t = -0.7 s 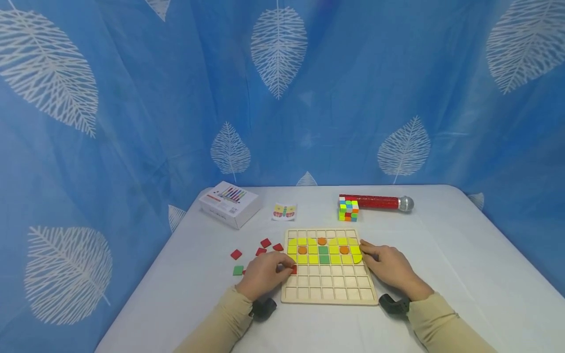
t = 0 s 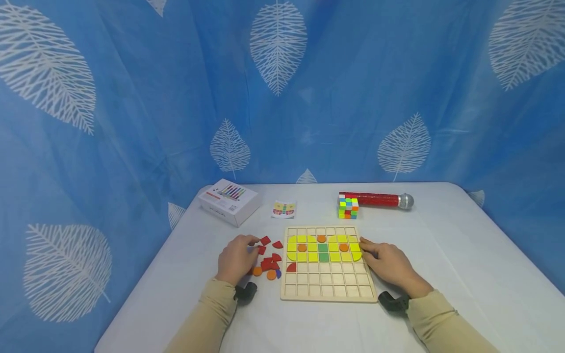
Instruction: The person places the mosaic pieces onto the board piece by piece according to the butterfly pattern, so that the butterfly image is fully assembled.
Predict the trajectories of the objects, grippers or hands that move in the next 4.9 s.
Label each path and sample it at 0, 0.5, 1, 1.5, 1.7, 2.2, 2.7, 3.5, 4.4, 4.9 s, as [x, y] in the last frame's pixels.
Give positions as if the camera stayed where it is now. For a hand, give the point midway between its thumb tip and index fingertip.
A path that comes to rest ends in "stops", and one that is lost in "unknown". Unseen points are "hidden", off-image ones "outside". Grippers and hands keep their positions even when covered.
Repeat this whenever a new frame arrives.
red square tile: [261, 250] [262, 250] [261, 249] [278, 254] [291, 261] [301, 267] stops
left hand: [261, 249] [264, 252] [265, 252] [283, 258] [296, 265] [306, 273] [307, 276] [272, 241] [269, 246] [268, 246]

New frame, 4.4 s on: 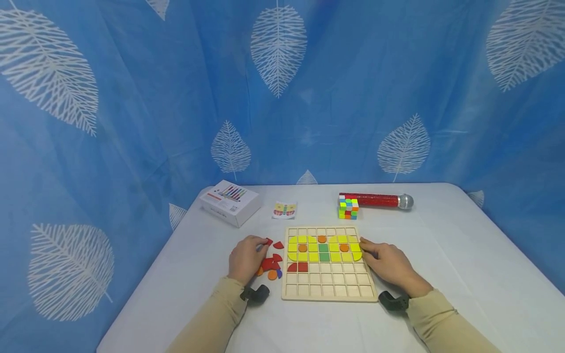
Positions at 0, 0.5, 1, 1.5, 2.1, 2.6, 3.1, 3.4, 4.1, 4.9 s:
red square tile: [267, 241] [268, 242] [272, 242] [293, 252] [314, 271] stops
green square tile: [239, 267] [239, 267] [239, 267] [239, 267] [239, 267] [239, 267] [239, 267] [239, 267] [240, 266] [251, 259]
left hand: [270, 247] [269, 247] [275, 247] [295, 256] [317, 273] [320, 280] [317, 277] [286, 257] [241, 270] [250, 260]

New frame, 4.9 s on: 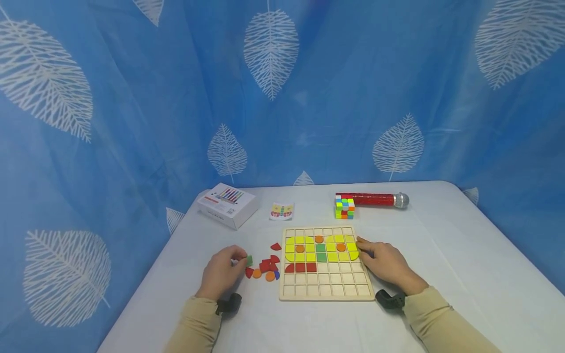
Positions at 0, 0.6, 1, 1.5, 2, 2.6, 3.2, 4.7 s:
green square tile: [249, 261] [286, 263] [315, 262] [322, 266] stops
red square tile: [267, 264] [267, 264] [267, 264] [267, 264] [267, 264] [266, 262] [265, 260] [292, 258]
left hand: [248, 262] [286, 263] [316, 262] [324, 266] [324, 267] [298, 254] [266, 264] [295, 258]

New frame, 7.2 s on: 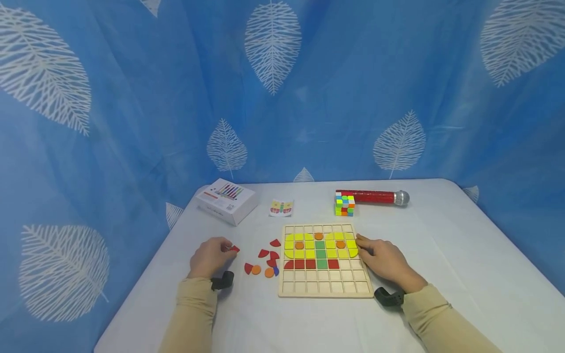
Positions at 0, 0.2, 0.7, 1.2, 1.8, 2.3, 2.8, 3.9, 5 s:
red square tile: [234, 249] [236, 250] [239, 249] [251, 245] [336, 262] [346, 264] stops
red quarter-circle tile: [275, 243] [275, 243] [275, 243] [275, 243] [275, 243] [275, 243] [275, 243] [277, 243] [309, 242]
left hand: [234, 253] [236, 255] [239, 254] [254, 248] [337, 262] [349, 264] [342, 263] [278, 247] [311, 243]

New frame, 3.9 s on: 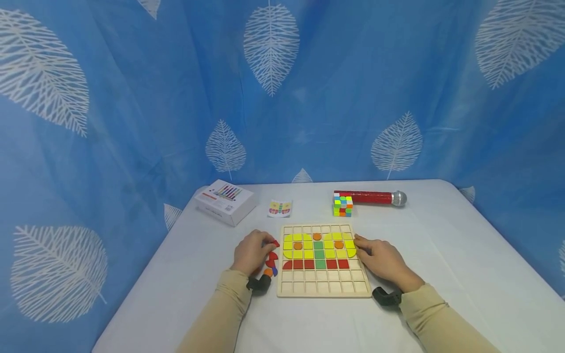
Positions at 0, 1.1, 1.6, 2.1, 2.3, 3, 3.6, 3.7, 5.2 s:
red quarter-circle tile: [275, 243] [307, 243] [355, 262] stops
left hand: [277, 247] [309, 244] [357, 259] [357, 262] [358, 264] [298, 237] [257, 249] [259, 250] [273, 257]

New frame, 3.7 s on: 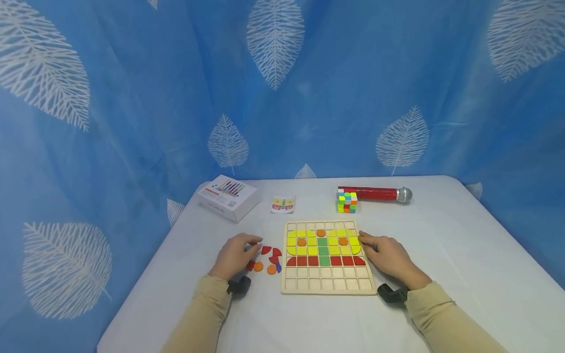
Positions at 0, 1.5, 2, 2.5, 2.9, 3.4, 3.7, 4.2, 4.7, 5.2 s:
red quarter-circle tile: [266, 250] [270, 252] [290, 271] stops
orange round tile: [272, 270] [272, 270] [272, 270] [272, 270] [272, 270] [272, 268] [273, 266] [301, 269] stops
left hand: [262, 246] [276, 253] [294, 272] [293, 274] [282, 252] [276, 270] [275, 270] [303, 268] [305, 271] [272, 247]

